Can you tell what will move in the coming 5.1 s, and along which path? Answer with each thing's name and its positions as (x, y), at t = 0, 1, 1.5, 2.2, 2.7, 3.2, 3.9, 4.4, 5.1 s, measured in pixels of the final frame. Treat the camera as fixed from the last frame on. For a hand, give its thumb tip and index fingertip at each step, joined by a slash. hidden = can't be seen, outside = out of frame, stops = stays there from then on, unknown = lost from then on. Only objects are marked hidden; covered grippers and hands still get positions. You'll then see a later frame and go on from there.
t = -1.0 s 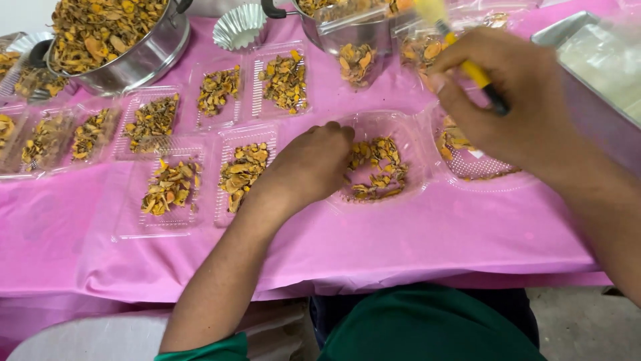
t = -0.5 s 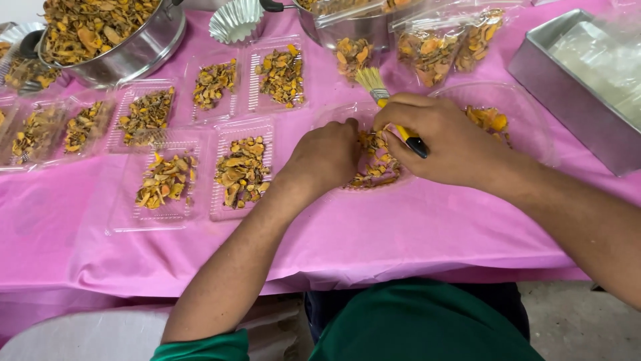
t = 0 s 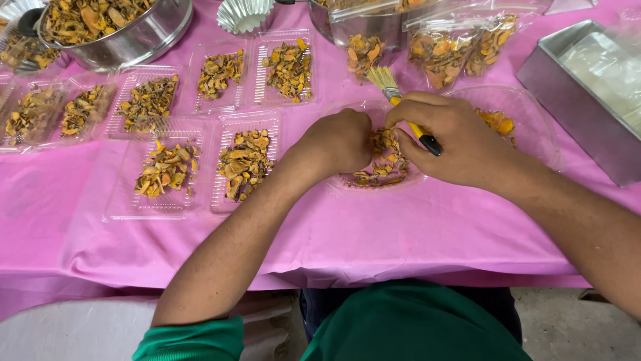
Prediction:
yellow-handled paintbrush: (403, 110) (426, 85) (408, 98) (470, 115) (455, 125) (408, 88) (409, 106) (403, 114) (494, 73)
small dried turmeric slice: hidden (388, 100) (385, 105) (374, 96) (375, 97) (383, 107) hidden hidden hidden
left hand: (369, 143)/(361, 144) (383, 106)/(381, 114) (380, 113)/(380, 120) (369, 110)/(361, 111) (370, 109)/(355, 114) (372, 121)/(374, 118) (379, 106)/(385, 111) (370, 168)/(363, 174) (374, 101)/(368, 120)
right hand: (397, 132)/(389, 128) (403, 102)/(403, 101) (393, 117)/(389, 115) (480, 99)/(458, 107) (457, 120)/(438, 127) (387, 119)/(392, 104) (396, 119)/(388, 119) (394, 124)/(392, 129) (512, 52)/(492, 54)

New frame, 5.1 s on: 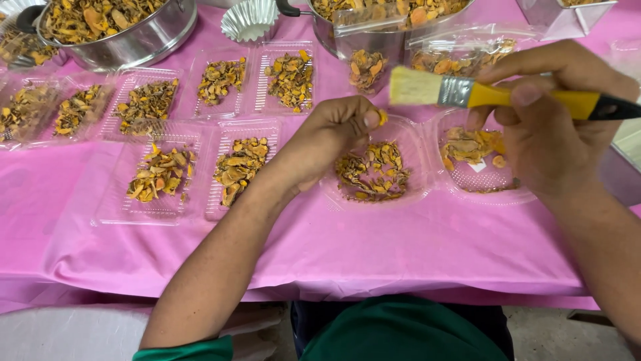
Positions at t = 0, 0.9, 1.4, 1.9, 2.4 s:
yellow-handled paintbrush: (496, 96) (457, 123) (447, 86) (399, 118) (371, 134)
small dried turmeric slice: (382, 117) (364, 108) hidden hidden hidden
left hand: (377, 116)/(370, 135) (369, 104)/(369, 118) (379, 128)/(386, 122) (341, 128)/(340, 114) (341, 144)/(344, 120)
right hand: (514, 78)/(495, 78) (456, 124)/(439, 118) (423, 119)/(428, 112) (406, 164)/(362, 151) (379, 196)/(360, 189)

